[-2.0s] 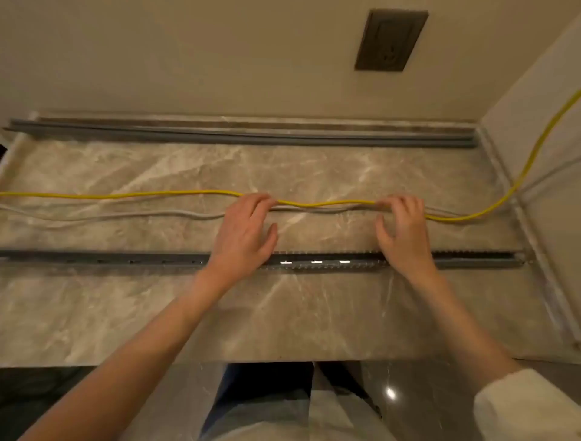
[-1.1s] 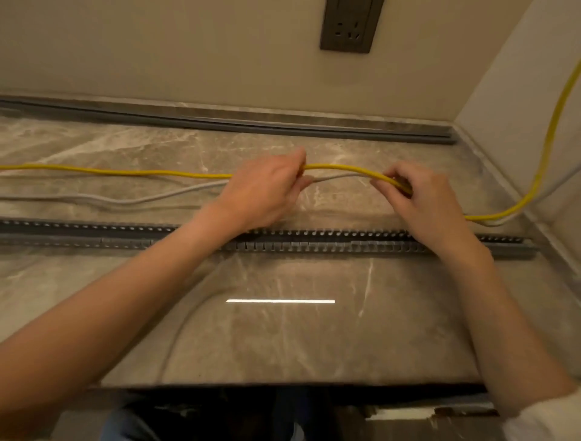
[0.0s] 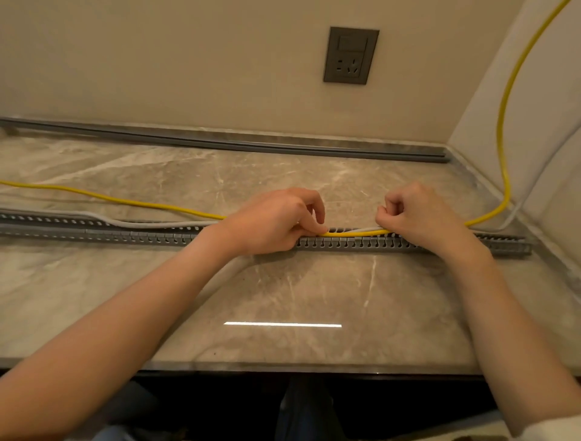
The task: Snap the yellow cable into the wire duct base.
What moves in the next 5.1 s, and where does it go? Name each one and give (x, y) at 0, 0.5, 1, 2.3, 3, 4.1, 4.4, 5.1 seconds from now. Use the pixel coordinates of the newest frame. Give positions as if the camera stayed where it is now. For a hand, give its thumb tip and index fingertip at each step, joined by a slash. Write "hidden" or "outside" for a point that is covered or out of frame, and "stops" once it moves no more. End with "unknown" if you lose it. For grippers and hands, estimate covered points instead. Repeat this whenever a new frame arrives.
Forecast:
yellow cable: (200, 214) (196, 213) (182, 203) (253, 211) (261, 212) (266, 206) (268, 210) (263, 211)
light gray cable: (191, 225) (191, 228) (176, 216) (241, 220) (249, 221) (258, 215) (260, 220) (254, 219)
left hand: (311, 227)/(326, 232) (324, 249)/(336, 226) (296, 226)/(305, 213) (397, 208)/(382, 212) (399, 224)/(392, 220) (386, 224)/(398, 209) (394, 230)/(400, 217) (402, 228)/(403, 211)
right hand: (380, 210)/(398, 223) (378, 213)/(394, 223) (440, 196)/(454, 185) (460, 199)/(468, 205) (463, 203)/(472, 207) (472, 204)/(477, 205) (478, 206)/(483, 209) (469, 205)/(469, 196)

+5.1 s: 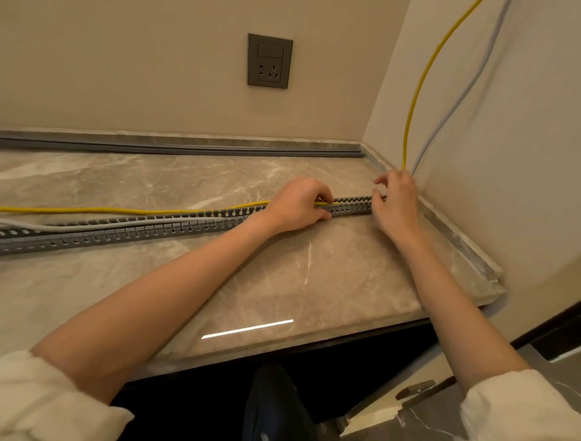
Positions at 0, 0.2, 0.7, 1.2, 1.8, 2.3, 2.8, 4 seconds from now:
yellow cable: (200, 211) (191, 211) (224, 208) (165, 214) (163, 213) (161, 216) (153, 221) (141, 232)
light gray cable: (191, 219) (186, 219) (153, 222) (175, 220) (162, 223) (133, 231) stops
left hand: (330, 213)/(330, 199) (318, 222)/(319, 196) (211, 223)/(212, 203) (162, 225)/(160, 217) (163, 225)/(141, 212) (148, 217)/(137, 214) (124, 221)/(123, 217) (109, 221)/(114, 217)
right hand: (380, 188)/(380, 182) (371, 192)/(369, 190) (268, 184)/(267, 189) (207, 200)/(234, 211) (204, 189)/(221, 208) (204, 212)/(207, 210) (206, 213)/(207, 208) (176, 229)/(157, 219)

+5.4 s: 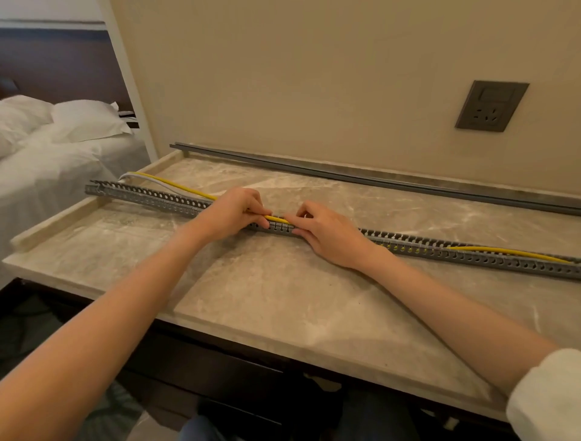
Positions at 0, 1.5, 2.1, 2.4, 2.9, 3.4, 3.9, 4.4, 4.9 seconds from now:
yellow cable: (281, 221) (362, 243) (359, 242) (372, 243) (179, 192) (316, 227) (315, 226) (317, 226) (310, 226)
light gray cable: (386, 241) (368, 237) (364, 237) (367, 237) (157, 190) (339, 232) (330, 230) (323, 228) (316, 227)
left hand: (267, 223)/(270, 215) (229, 216)/(235, 211) (207, 214)/(227, 209) (187, 211)/(200, 190) (132, 204)/(151, 178) (138, 204)/(138, 186) (139, 201)/(145, 175) (94, 194)/(121, 182) (92, 195)/(107, 187)
right hand: (292, 227)/(284, 215) (265, 222)/(276, 220) (236, 218)/(239, 206) (234, 220)/(238, 210) (184, 205)/(199, 193) (158, 197)/(159, 193) (143, 188)/(144, 193) (143, 188)/(141, 187) (147, 189)/(145, 192)

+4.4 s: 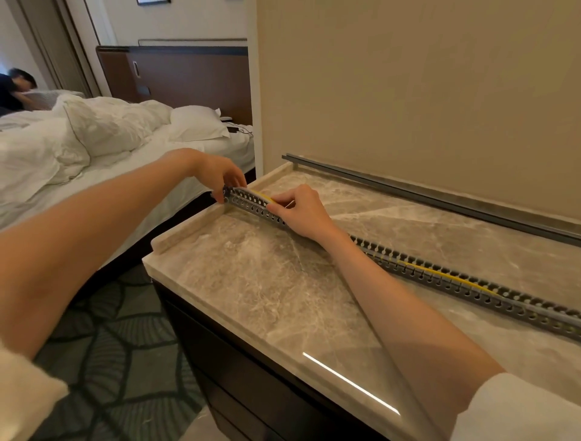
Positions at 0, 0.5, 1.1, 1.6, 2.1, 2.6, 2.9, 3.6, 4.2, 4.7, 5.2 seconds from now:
yellow cable: (463, 281) (457, 281) (455, 281) (461, 279) (468, 282) (477, 286) (477, 285) (476, 280) (475, 278) (476, 278) (482, 278)
light gray cable: (508, 300) (502, 299) (495, 298) (502, 299) (512, 301) (522, 305) (518, 303) (519, 302) (520, 301) (523, 301) (534, 301)
left hand: (219, 202)/(241, 192) (219, 204)/(231, 196) (226, 200)/(227, 189) (226, 203)/(228, 185) (231, 190)/(243, 192) (243, 174)/(238, 190) (232, 176)/(229, 192) (239, 180)/(213, 184) (237, 185)/(234, 196) (237, 189)/(234, 200) (242, 193)/(232, 201)
right hand: (268, 204)/(264, 202) (271, 205)/(267, 207) (269, 206)/(264, 203) (270, 203)/(264, 202) (275, 204)/(264, 202) (274, 204)/(264, 201) (275, 204)/(265, 201) (274, 206)/(267, 200) (273, 207)/(267, 201) (273, 205)/(250, 194) (271, 209)/(255, 198)

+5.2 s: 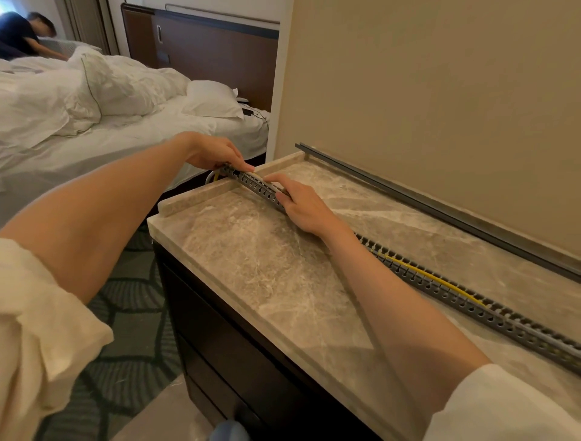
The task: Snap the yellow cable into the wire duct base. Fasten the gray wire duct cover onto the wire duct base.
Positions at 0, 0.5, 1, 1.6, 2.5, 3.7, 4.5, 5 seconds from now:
yellow cable: (468, 294) (473, 298) outside stops
light gray cable: (513, 321) (519, 324) (519, 331) stops
gray wire duct cover strip: (472, 230) (472, 230) (472, 230) (472, 230) (458, 233) (481, 241) (467, 274) (428, 260)
left hand: (252, 173)/(241, 179) (253, 174)/(243, 181) (282, 168)/(278, 169) (468, 249)/(462, 246) (570, 276)/(567, 266) (568, 276)/(548, 273) outside/(534, 314) outside
right hand: (278, 193)/(264, 179) (278, 191)/(265, 185) (363, 171)/(362, 159) outside outside outside outside outside

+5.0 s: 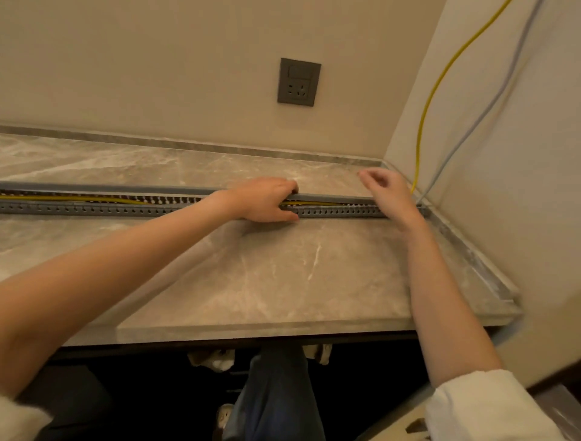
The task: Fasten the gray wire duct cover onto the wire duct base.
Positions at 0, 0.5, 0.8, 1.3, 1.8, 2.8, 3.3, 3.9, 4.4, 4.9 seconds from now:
yellow cable: (195, 208) (195, 208) (195, 208) (216, 199) (225, 188) (241, 187) (248, 176) (244, 189) (246, 195) (244, 201)
light gray cable: (177, 206) (177, 206) (177, 206) (222, 186) (238, 174) (263, 175) (275, 159) (269, 173) (270, 183) (265, 191)
gray slotted wire duct base: (163, 208) (163, 208) (192, 202) (194, 198) (199, 189) (220, 191) (220, 182) (219, 192) (225, 198) (222, 203)
gray wire duct cover strip: (154, 191) (184, 194) (170, 189) (177, 184) (187, 175) (210, 175) (208, 170) (208, 179) (216, 184) (214, 188)
left hand: (299, 215)/(295, 194) (367, 211)/(353, 207) (350, 201)/(335, 199) (345, 197)/(338, 189) (356, 183)/(349, 177) (393, 171)/(374, 180) (396, 166)/(377, 176) (386, 190)/(379, 182) (387, 192)/(380, 184) (383, 196)/(376, 190)
right hand: (359, 175)/(355, 174) (421, 195)/(429, 195) (398, 175)/(402, 195) (390, 186)/(391, 200) (413, 178)/(412, 183) (420, 167)/(407, 174) (455, 162)/(423, 167) (444, 186)/(422, 180) (423, 184)/(421, 181) (421, 194)/(417, 187)

